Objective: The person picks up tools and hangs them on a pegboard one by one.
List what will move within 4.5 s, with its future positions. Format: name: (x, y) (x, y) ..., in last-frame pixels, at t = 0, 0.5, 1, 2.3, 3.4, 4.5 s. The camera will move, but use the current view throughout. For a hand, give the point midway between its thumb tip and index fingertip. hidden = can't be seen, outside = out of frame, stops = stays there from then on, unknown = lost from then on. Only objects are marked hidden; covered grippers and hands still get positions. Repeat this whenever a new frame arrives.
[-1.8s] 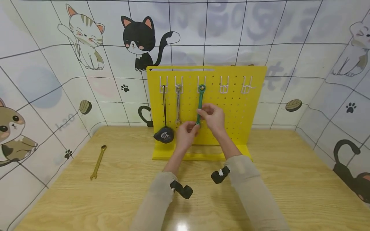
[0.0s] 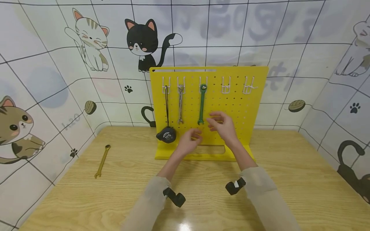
left hand: (204, 136) (200, 141) (193, 142) (149, 149) (113, 158) (101, 173)
right hand: (211, 116) (211, 122) (208, 124) (187, 136) (167, 146) (146, 151)

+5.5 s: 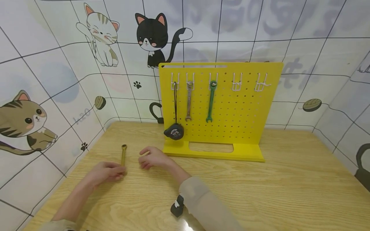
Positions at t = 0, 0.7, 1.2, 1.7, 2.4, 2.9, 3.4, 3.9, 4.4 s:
gold wrench: (123, 160) (142, 160) (146, 153) (153, 144) (166, 134) (179, 128) (196, 121) (211, 120) (227, 116)
left hand: (128, 170) (143, 171) (149, 170) (156, 163) (170, 154) (181, 149) (195, 143) (208, 140) (225, 135)
right hand: (141, 158) (143, 159) (147, 151) (153, 139) (167, 130) (181, 124) (198, 118) (213, 117) (229, 115)

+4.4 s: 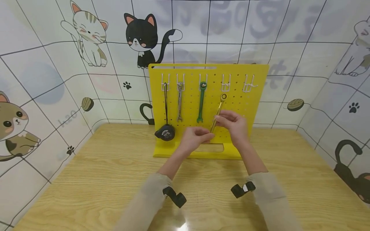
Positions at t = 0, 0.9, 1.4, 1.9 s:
gold wrench: (217, 116) (225, 106) (224, 106) (223, 104)
left hand: (215, 134) (228, 125) (226, 123) (223, 121)
right hand: (219, 115) (228, 104) stops

